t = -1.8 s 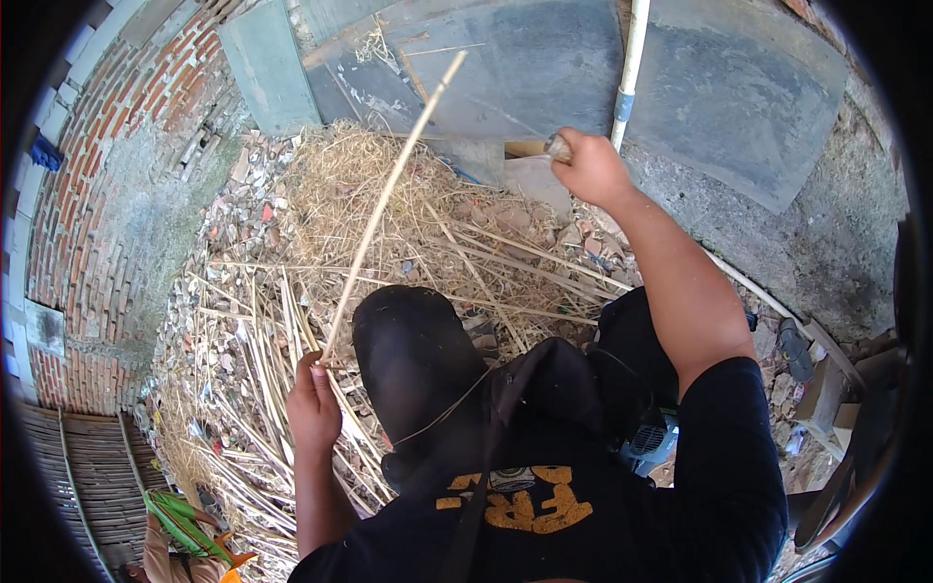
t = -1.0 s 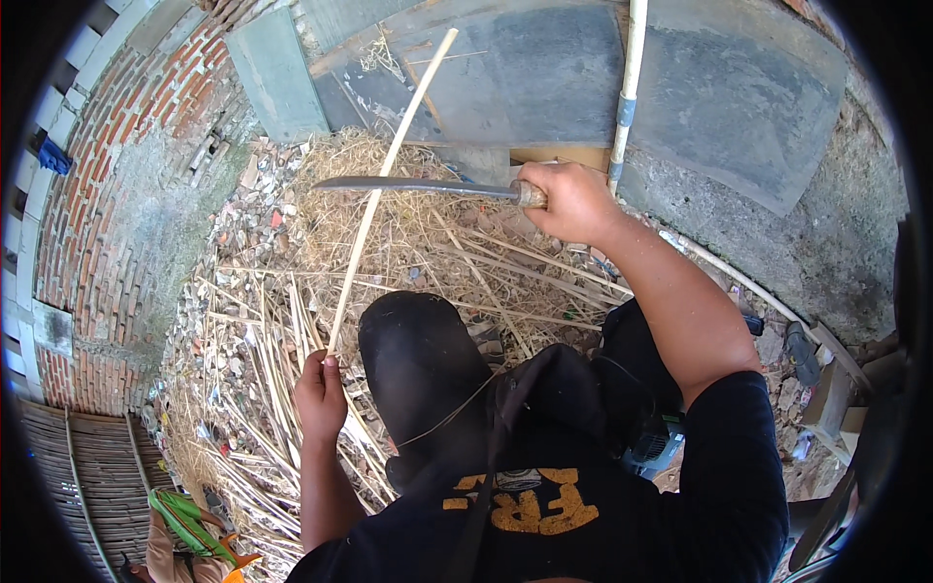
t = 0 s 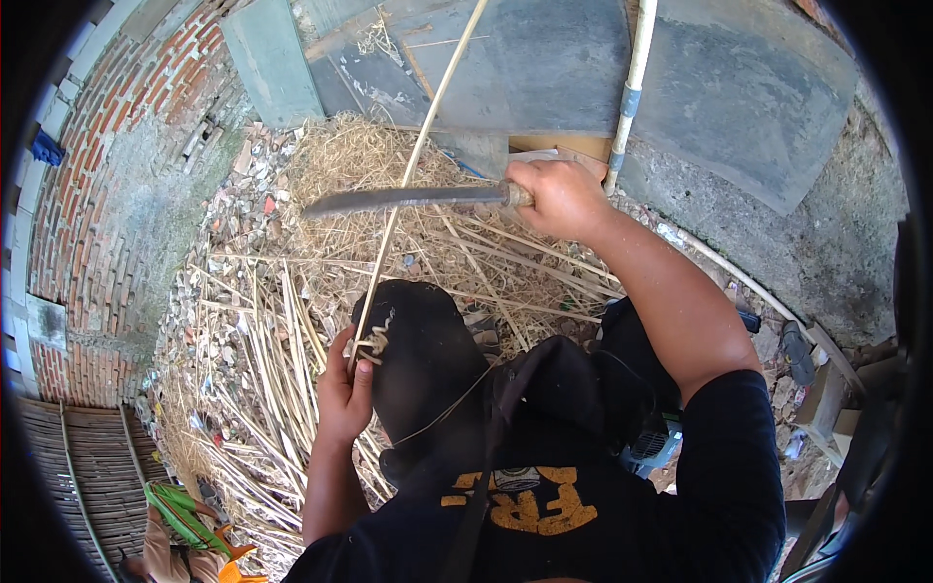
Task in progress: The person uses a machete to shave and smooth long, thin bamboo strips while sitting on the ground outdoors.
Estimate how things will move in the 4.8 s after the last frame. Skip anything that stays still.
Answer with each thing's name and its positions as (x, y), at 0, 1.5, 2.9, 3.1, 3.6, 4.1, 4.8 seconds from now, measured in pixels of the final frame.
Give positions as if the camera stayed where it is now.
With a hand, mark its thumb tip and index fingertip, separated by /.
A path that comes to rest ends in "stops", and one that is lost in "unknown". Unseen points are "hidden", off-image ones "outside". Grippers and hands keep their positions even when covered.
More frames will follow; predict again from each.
machete with wooden handle: (434, 195) (433, 251) (439, 194) (428, 223) (420, 256) (422, 243) (471, 184)
long thin bamboo strip: (405, 179) (451, 232) (431, 211) (432, 221) (440, 218) (439, 217) (441, 230)
left hand: (363, 356)/(356, 331) (361, 371)/(359, 382) (360, 362)/(361, 374) (357, 367)/(358, 378) (358, 367)/(360, 376) (359, 366)/(362, 375) (347, 363)/(356, 387)
right hand: (524, 204)/(513, 182) (515, 235)/(499, 224) (514, 217)/(501, 205) (505, 227)/(494, 220) (504, 234)/(489, 218) (512, 222)/(498, 216) (534, 205)/(539, 186)

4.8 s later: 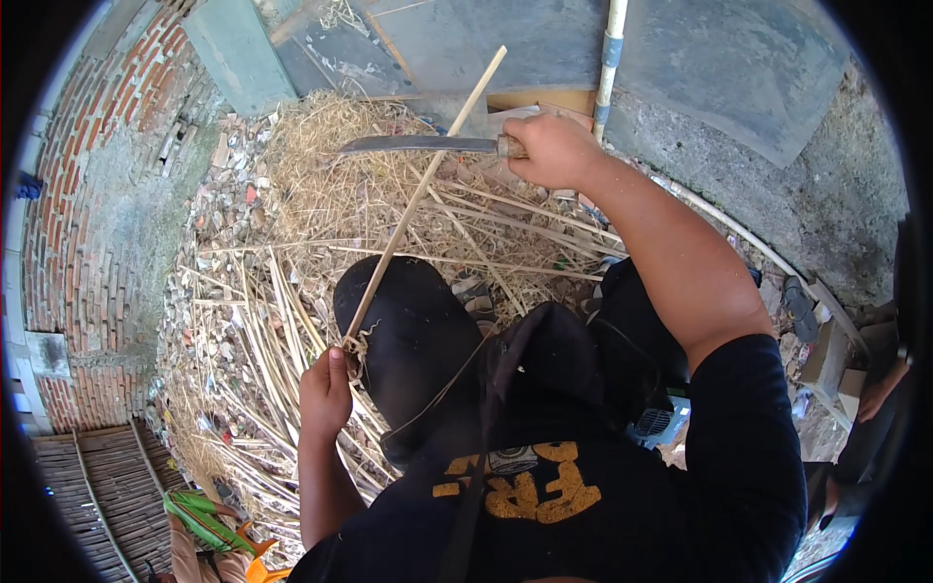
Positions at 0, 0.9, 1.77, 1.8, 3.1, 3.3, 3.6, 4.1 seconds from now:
machete with wooden handle: (445, 143) (426, 162) (428, 136) (430, 137) (421, 160) (415, 171) (415, 179) (403, 203)
long thin bamboo strip: (418, 194) (418, 174) (422, 179) (424, 180) (426, 185) (420, 185) (424, 191) (417, 188)
left hand: (334, 345)/(348, 367) (342, 343)/(354, 364) (346, 341)/(353, 359) (346, 341)/(352, 359) (351, 352)/(361, 372) stops
right hand: (514, 158)/(518, 138) (500, 167)/(497, 152) (504, 166)/(501, 155) (505, 165)/(502, 154) (507, 173)/(498, 161) (504, 168)/(497, 154) (503, 178)/(493, 168) (494, 191)/(487, 180)

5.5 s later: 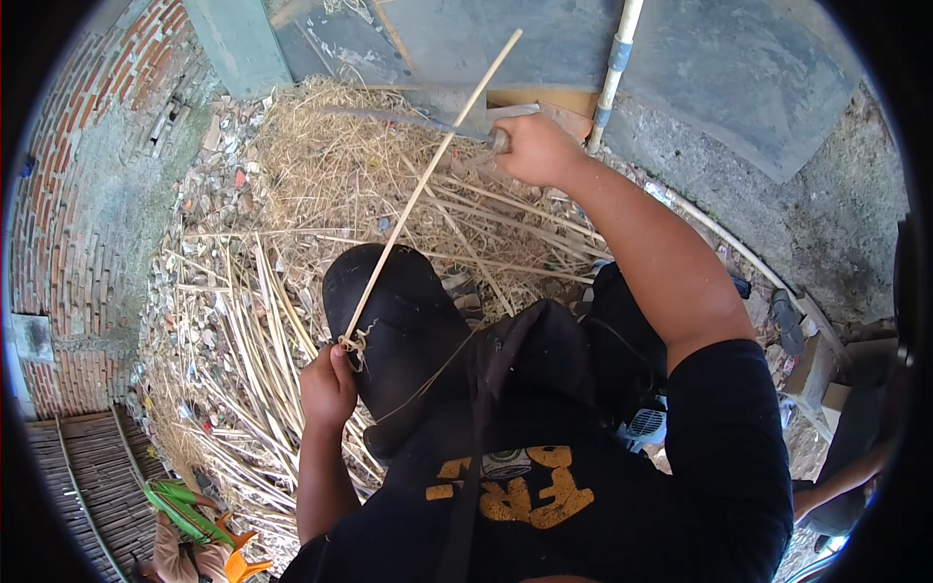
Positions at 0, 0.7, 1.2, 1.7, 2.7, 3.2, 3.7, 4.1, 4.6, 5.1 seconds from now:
machete with wooden handle: (433, 125) (401, 193) (401, 191) (424, 153) (443, 111) (449, 105) (436, 123) (407, 197) (413, 186) (402, 210)
right hand: (502, 165)/(497, 152) (487, 192)/(482, 179) (497, 183)/(486, 166) (504, 166)/(498, 153) (516, 154)/(507, 138) (518, 149)/(511, 139) (517, 153)/(508, 145) (497, 178)/(490, 174) (496, 169)/(490, 162) (488, 188)/(480, 178)

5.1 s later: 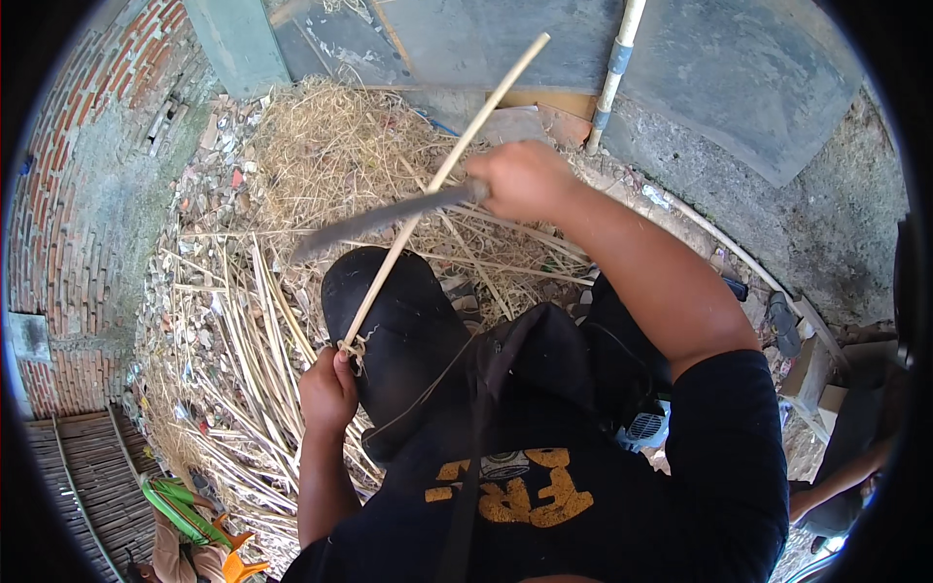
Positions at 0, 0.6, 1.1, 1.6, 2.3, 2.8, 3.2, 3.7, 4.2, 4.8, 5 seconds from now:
machete with wooden handle: (405, 208) (406, 178) (464, 97) (454, 108) (481, 69) (477, 76) (469, 82) (457, 80) (416, 124) (414, 134) (412, 142)
long thin bamboo strip: (433, 187) (425, 177) (261, 189) (302, 173) (270, 192) (241, 220) (281, 194) (293, 177) (387, 184) (410, 196) (403, 187)
left hand: (342, 350)/(341, 368) (341, 348)/(340, 366) (251, 365)/(260, 376) (289, 368)/(296, 382) (276, 369)/(231, 355) (274, 365)/(262, 358) (282, 364)/(276, 365) (283, 363)/(283, 352) (332, 372)/(332, 371) (335, 366)/(331, 362) (336, 367)/(338, 375)
right hand: (493, 189)/(485, 179) (496, 177)/(486, 163) (537, 135)/(535, 115) (531, 142)/(526, 120) (540, 125)/(544, 114) (535, 129)/(537, 114) (532, 131)/(535, 115) (523, 133)/(525, 112) (503, 156)/(496, 129) (500, 163)/(496, 136) (500, 164)/(493, 140)

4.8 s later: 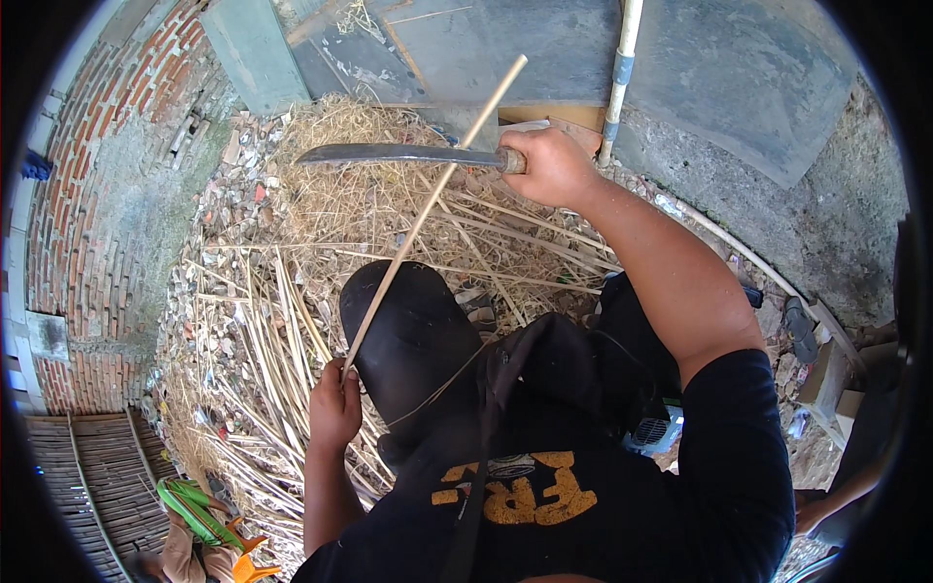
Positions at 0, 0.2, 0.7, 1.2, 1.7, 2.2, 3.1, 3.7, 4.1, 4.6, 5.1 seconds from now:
machete with wooden handle: (426, 153) (424, 161) (432, 174) (434, 183) (416, 222) (430, 183) (429, 201) (462, 140) (451, 146) (469, 132) (429, 152)
long thin bamboo strip: (424, 211) (418, 203) (430, 212) (435, 225) (433, 225) (436, 225) (439, 224) (437, 228) (437, 224) (439, 234) (413, 214)
left hand: (353, 373)/(349, 369) (354, 374)/(356, 381) (365, 375)/(362, 393) (364, 375)/(358, 393) (364, 374)/(360, 392) (363, 371)/(360, 389) (366, 371)/(360, 388) (361, 370)/(357, 389) (364, 368)/(360, 388) (359, 374)/(353, 392) (360, 377)/(359, 396)
right hand: (508, 178)/(503, 152) (508, 179)/(501, 156) (518, 193)/(508, 176) (519, 191)/(511, 178) (506, 210)/(495, 194) (508, 196)/(503, 179) (515, 195)/(506, 183) (524, 175)/(518, 160) (516, 184)/(514, 174) (529, 170)/(524, 157) (504, 189)/(500, 173)

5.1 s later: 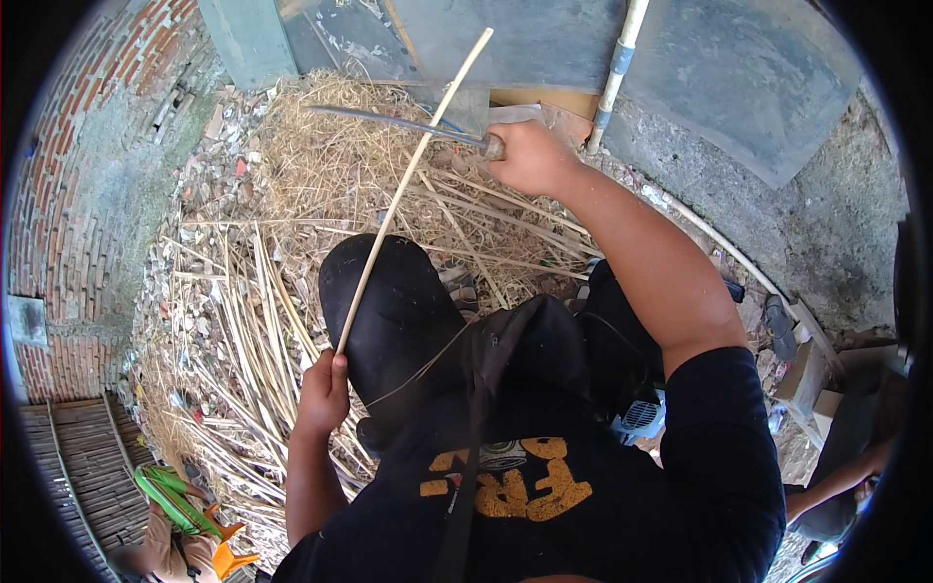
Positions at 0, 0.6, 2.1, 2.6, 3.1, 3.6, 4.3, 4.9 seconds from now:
machete with wooden handle: (420, 127) (402, 187) (395, 213) (406, 190) (404, 193) (414, 186) (415, 163) (406, 196)
long thin bamboo strip: (399, 189) (406, 203) (418, 208) (419, 200) (418, 203) (422, 210) (416, 209) (423, 205)
right hand: (494, 167)/(490, 151) (486, 187)/(485, 175) (489, 197)/(480, 186) (499, 184)/(491, 171) (496, 182)/(490, 164) (499, 188)/(491, 176) stops

